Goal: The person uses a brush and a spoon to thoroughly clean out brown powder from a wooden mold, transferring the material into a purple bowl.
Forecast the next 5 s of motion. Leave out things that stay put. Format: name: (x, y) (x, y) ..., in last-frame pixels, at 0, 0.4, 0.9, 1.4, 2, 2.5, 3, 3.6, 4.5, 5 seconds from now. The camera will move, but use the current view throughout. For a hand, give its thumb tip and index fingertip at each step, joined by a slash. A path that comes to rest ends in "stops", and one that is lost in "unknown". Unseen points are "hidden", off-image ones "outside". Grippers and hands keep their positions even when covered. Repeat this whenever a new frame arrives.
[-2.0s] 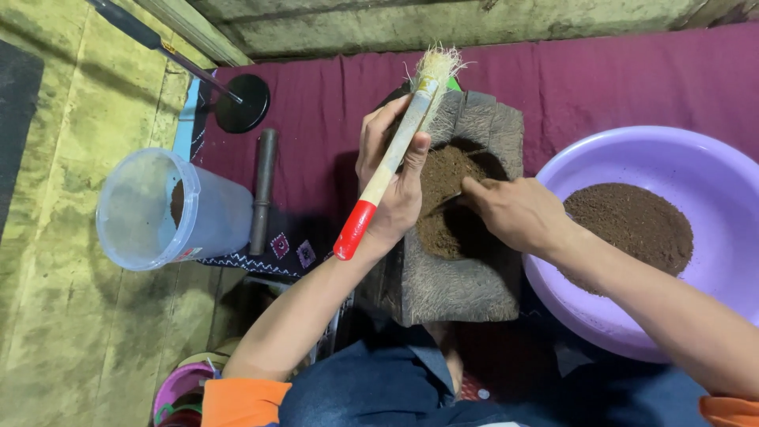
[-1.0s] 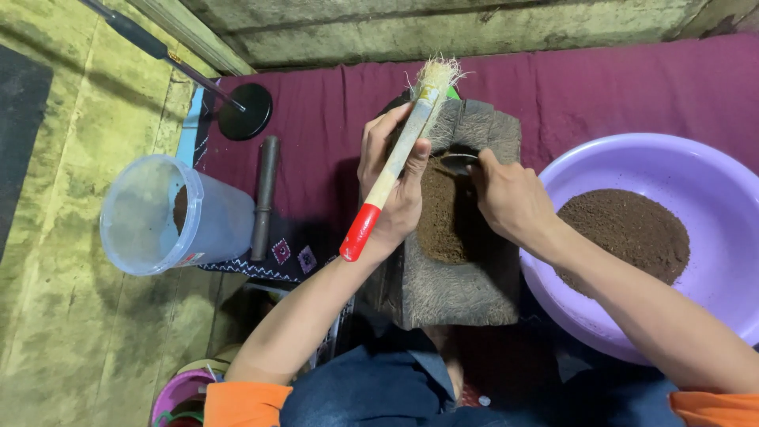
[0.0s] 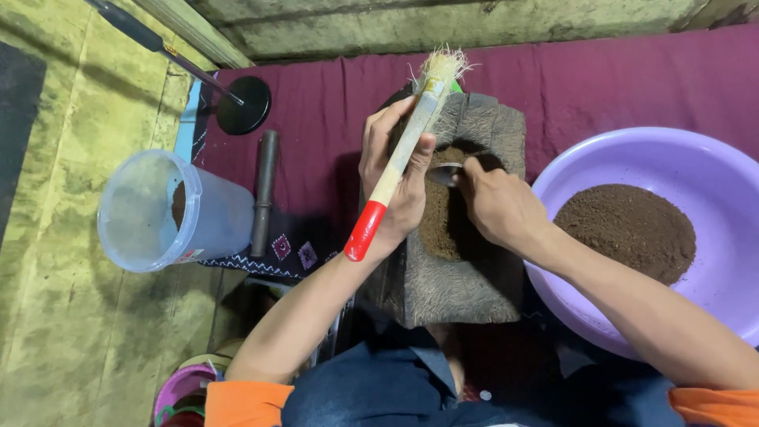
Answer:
metal spoon: (453, 171) (461, 215) (459, 180) (471, 178) (463, 204) (468, 157) (470, 178) (456, 210) (455, 206) (458, 161)
right hand: (470, 187)/(476, 183) (493, 218)/(486, 213) (485, 195)/(483, 192) (497, 191)/(498, 187) (491, 221)/(489, 216) (490, 181)/(490, 176) (489, 195)/(491, 190) (489, 216)/(483, 212) (480, 211)/(485, 206) (477, 170)/(485, 170)

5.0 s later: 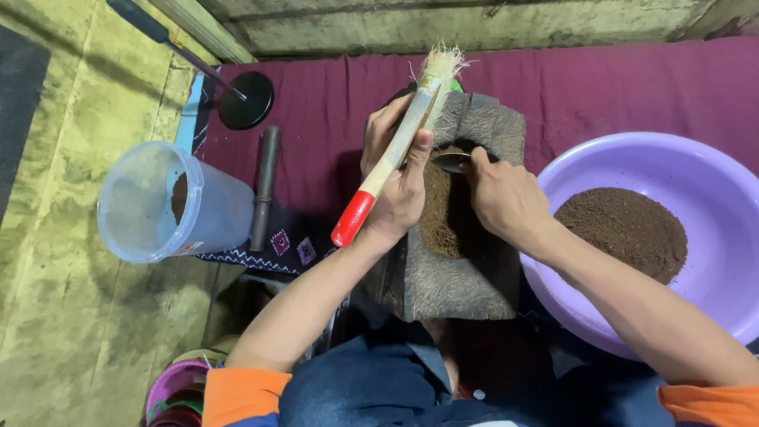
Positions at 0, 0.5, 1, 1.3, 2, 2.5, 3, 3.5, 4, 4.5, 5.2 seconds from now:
metal spoon: (459, 159) (457, 214) (449, 171) (448, 206) (444, 193) (458, 225) (451, 183) (460, 195) (454, 190) (451, 171) (454, 182)
right hand: (478, 168)/(485, 168) (488, 214)/(486, 207) (467, 191)/(470, 186) (476, 210)/(471, 206) (456, 201)/(467, 193) (488, 210)/(473, 200) (466, 183)/(478, 177) (492, 190)/(478, 179) (488, 185)/(479, 181) (482, 168)/(475, 162) (484, 177)/(479, 166)

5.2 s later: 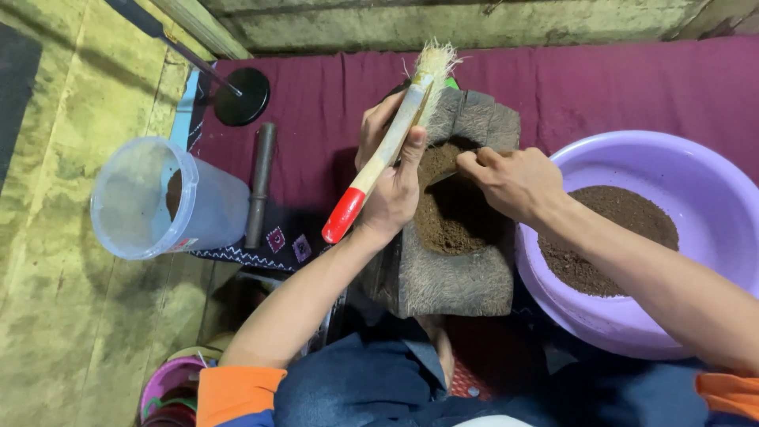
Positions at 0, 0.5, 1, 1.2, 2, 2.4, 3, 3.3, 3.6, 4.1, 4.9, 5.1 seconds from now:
metal spoon: (451, 174) (471, 193) (472, 183) (481, 187) (471, 162) (482, 190) (485, 192) (469, 158) (477, 166) (470, 164) (485, 193) (461, 154)
right hand: (482, 169)/(476, 159) (517, 187)/(505, 182) (503, 177)/(504, 174) (513, 178)/(513, 176) (495, 164)/(497, 156) (527, 186)/(514, 173) (525, 197)/(515, 184) (506, 170)/(496, 153) (511, 177)/(505, 165) (504, 170)/(498, 156) (528, 197)/(519, 182) (493, 158)/(490, 149)

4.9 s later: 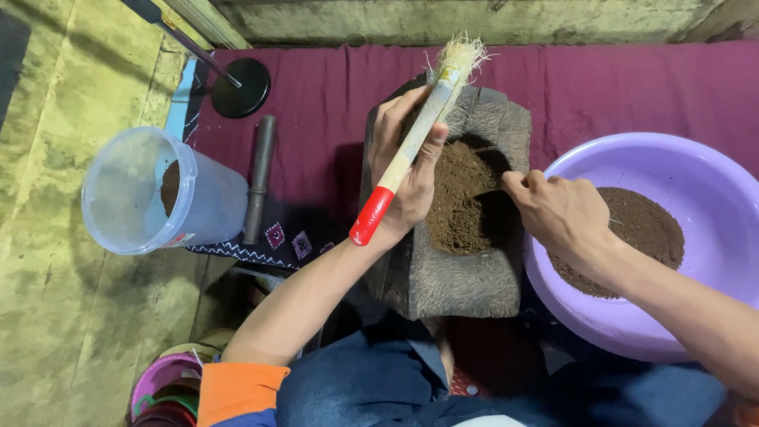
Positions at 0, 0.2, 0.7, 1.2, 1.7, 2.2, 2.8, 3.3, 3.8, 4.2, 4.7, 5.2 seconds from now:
metal spoon: (492, 191) (469, 151) (472, 149) (484, 152) (478, 191) (485, 160) (476, 153) (470, 186) (453, 176) (454, 203) (456, 181) (467, 164)
right hand: (536, 196)/(527, 181) (502, 156)/(499, 147) (504, 157)/(501, 146) (507, 175)/(511, 165) (498, 201)/(506, 200) (505, 181)/(508, 176) (499, 174)/(501, 167) (498, 194)/(493, 188) (474, 180)/(479, 170) (481, 193)/(482, 185) (480, 183)/(473, 178) (494, 169)/(487, 159)

